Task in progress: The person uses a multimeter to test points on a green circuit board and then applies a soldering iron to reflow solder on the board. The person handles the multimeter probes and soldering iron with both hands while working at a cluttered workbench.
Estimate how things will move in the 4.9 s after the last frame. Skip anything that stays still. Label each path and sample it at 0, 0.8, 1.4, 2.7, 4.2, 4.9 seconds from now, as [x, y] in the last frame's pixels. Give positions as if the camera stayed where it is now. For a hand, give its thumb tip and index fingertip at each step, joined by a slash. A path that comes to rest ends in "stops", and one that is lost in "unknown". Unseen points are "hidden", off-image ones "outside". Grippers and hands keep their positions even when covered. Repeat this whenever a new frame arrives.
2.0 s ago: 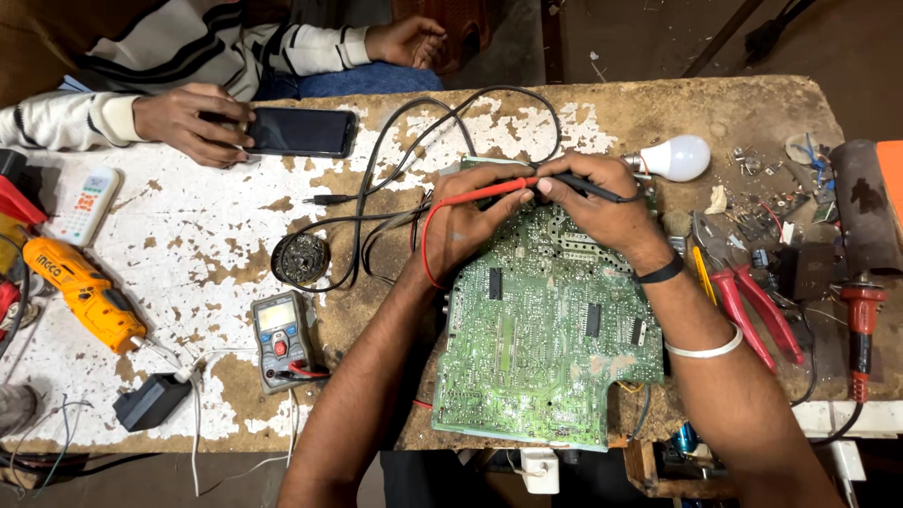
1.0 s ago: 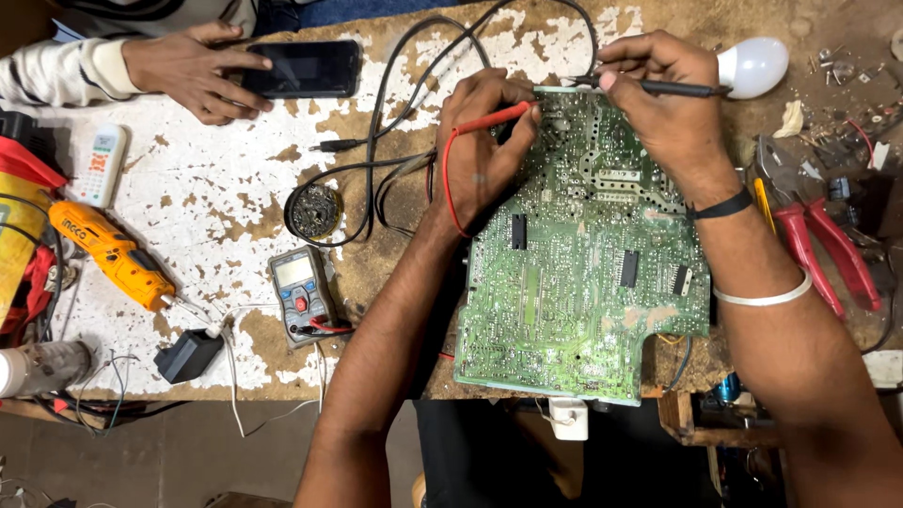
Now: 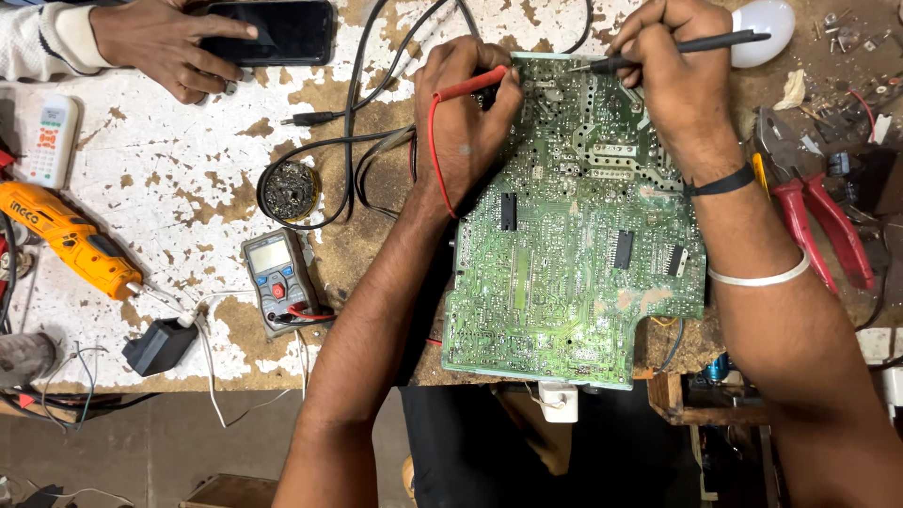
red multimeter probe: [473, 83] [482, 72] [508, 57] [515, 76] [490, 54] [440, 42]
black multimeter probe: [683, 48] [687, 39] outside outside [640, 29] [641, 31]
left hand: [510, 77]/[501, 77] [516, 75]/[504, 66] [532, 60]/[511, 45] [554, 80]/[559, 45] [538, 74]/[548, 42] [484, 35]/[500, 3]
right hand: [645, 34]/[620, 51] [645, 20]/[631, 28] outside outside [567, 55]/[570, 2] [573, 35]/outside

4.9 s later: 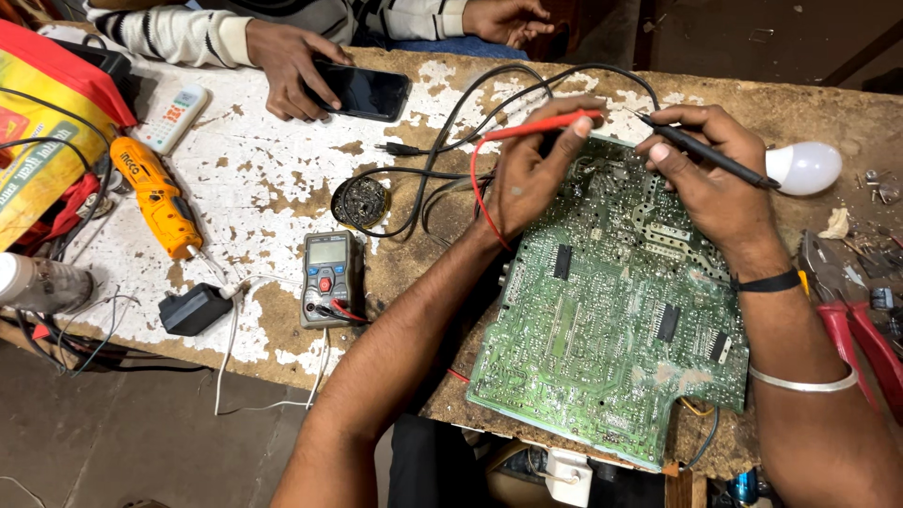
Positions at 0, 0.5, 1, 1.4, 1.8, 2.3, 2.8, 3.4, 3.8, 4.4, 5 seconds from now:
red multimeter probe: [545, 124] [558, 130] [542, 123] [553, 128] [553, 129] [555, 129] [550, 127] [554, 130] [560, 137] [568, 151] [569, 160]
black multimeter probe: [711, 155] [710, 155] [709, 155] [710, 156] [710, 155] [712, 156] [711, 154] [714, 156] [710, 164] [704, 173] [703, 174]
left hand: [584, 126]/[599, 108] [596, 133]/[610, 114] [577, 120]/[594, 104] [590, 128]/[605, 107] [591, 129]/[604, 107] [591, 129]/[604, 108] [590, 125]/[604, 106] [593, 130]/[611, 116] [604, 142]/[620, 129] [622, 163]/[626, 154] [625, 170]/[626, 160]
right hand: [653, 145]/[659, 118] [660, 140]/[660, 120] [666, 137]/[658, 121] [667, 138]/[658, 121] [667, 139]/[657, 121] [668, 138]/[657, 122] [670, 137]/[658, 121] [671, 136]/[655, 109] [640, 166]/[646, 129] [639, 169]/[641, 155] [642, 170]/[640, 161]

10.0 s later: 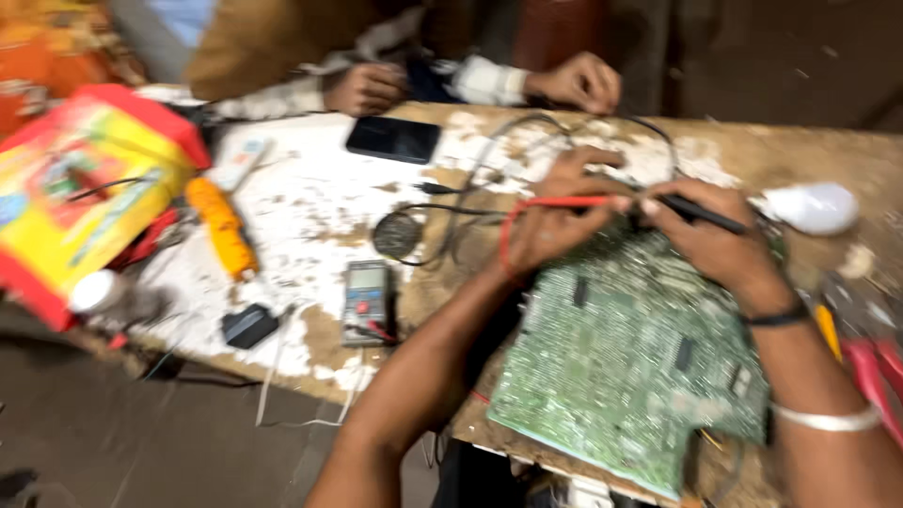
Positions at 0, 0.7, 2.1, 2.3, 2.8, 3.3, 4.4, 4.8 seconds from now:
red multimeter probe: [573, 202] [562, 193] [556, 189] [564, 188] [564, 191] [550, 191] [556, 198] [546, 194]
black multimeter probe: [700, 213] [726, 177] [726, 186] [721, 193] [711, 209] [694, 197] [664, 229] [672, 221]
green circuit board: [632, 339] [619, 334] [614, 329] [620, 330] [618, 331] [620, 326] [619, 337] [613, 330]
left hand: [623, 210]/[628, 199] [610, 194]/[610, 185] [606, 192]/[603, 187] [611, 191]/[610, 182] [617, 201]/[608, 207] [602, 189]/[589, 205] [611, 197]/[588, 216] [572, 173]/[540, 113]
right hand: [643, 207]/[639, 198] [814, 170]/[713, 143] [771, 157]/[681, 157] [732, 160]/[673, 161] [670, 184]/[655, 169] [648, 209]/[675, 139] [651, 229]/[660, 161] [701, 222]/[736, 140]

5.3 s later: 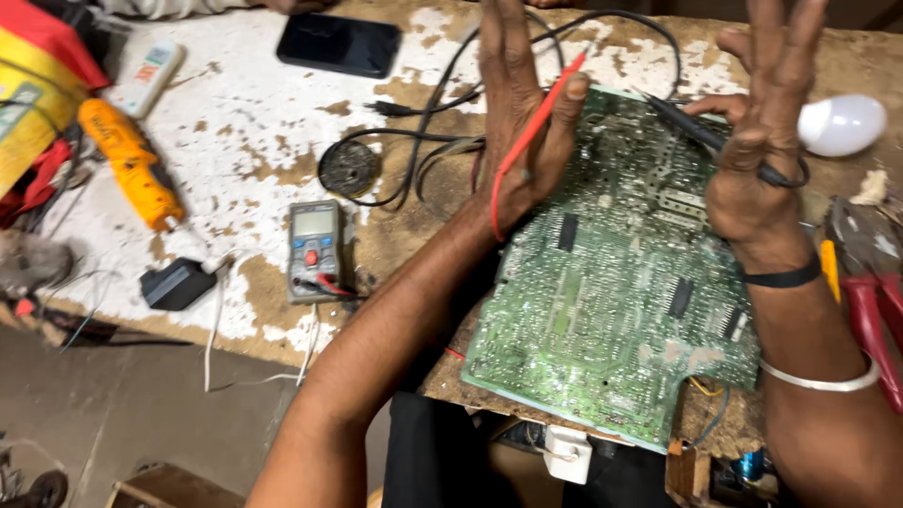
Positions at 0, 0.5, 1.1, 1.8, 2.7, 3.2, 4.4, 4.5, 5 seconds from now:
red multimeter probe: [545, 110] [549, 110] [576, 114] [585, 120] [583, 121] [578, 120] [611, 96] [611, 91] [590, 95]
black multimeter probe: [711, 138] [723, 154] [719, 122] [716, 138] [703, 138] [702, 134] [743, 143] [745, 143] [730, 132]
green circuit board: [618, 274] [626, 278] [635, 274] [636, 275] [637, 274] [636, 273] [625, 275] [624, 273] [622, 268]
left hand: [579, 83]/[506, 10] [600, 81]/outside [616, 97]/outside [612, 106]/[627, 1] [632, 100]/outside [637, 99]/outside [493, 45]/outside [503, 47]/outside [537, 66]/outside
right hand: [749, 153]/[807, 34] [755, 147]/[696, 44] [722, 104]/[685, 73] [660, 128]/[660, 111] [654, 122]/[655, 112] [653, 126]/[655, 110] [682, 117]/[680, 107] [682, 112]/[683, 103] [674, 105]/[674, 93]

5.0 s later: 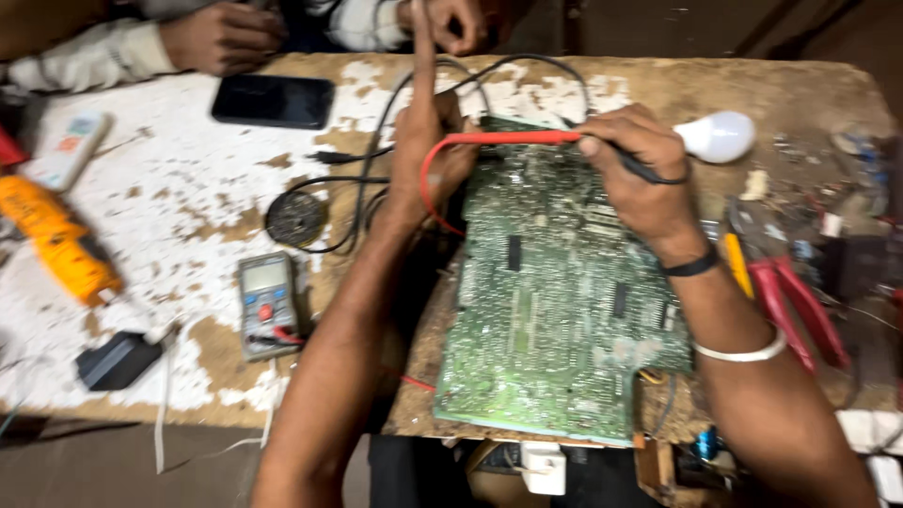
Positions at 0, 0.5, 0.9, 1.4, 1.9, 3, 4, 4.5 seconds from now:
left hand: [464, 115]/[404, 21] [472, 123]/[426, 23] [474, 104]/[397, 39] [477, 98]/[408, 29] [474, 96]/[388, 28] [449, 111]/[358, 37] [456, 101]/[379, 38] [442, 87]/[338, 32]
right hand: [583, 141]/[581, 132] [577, 144]/[579, 134] [577, 147]/[577, 134] [577, 147]/[577, 134] [578, 147]/[579, 136] [576, 150]/[577, 139] [576, 151]/[575, 140] [588, 155]/[592, 147]

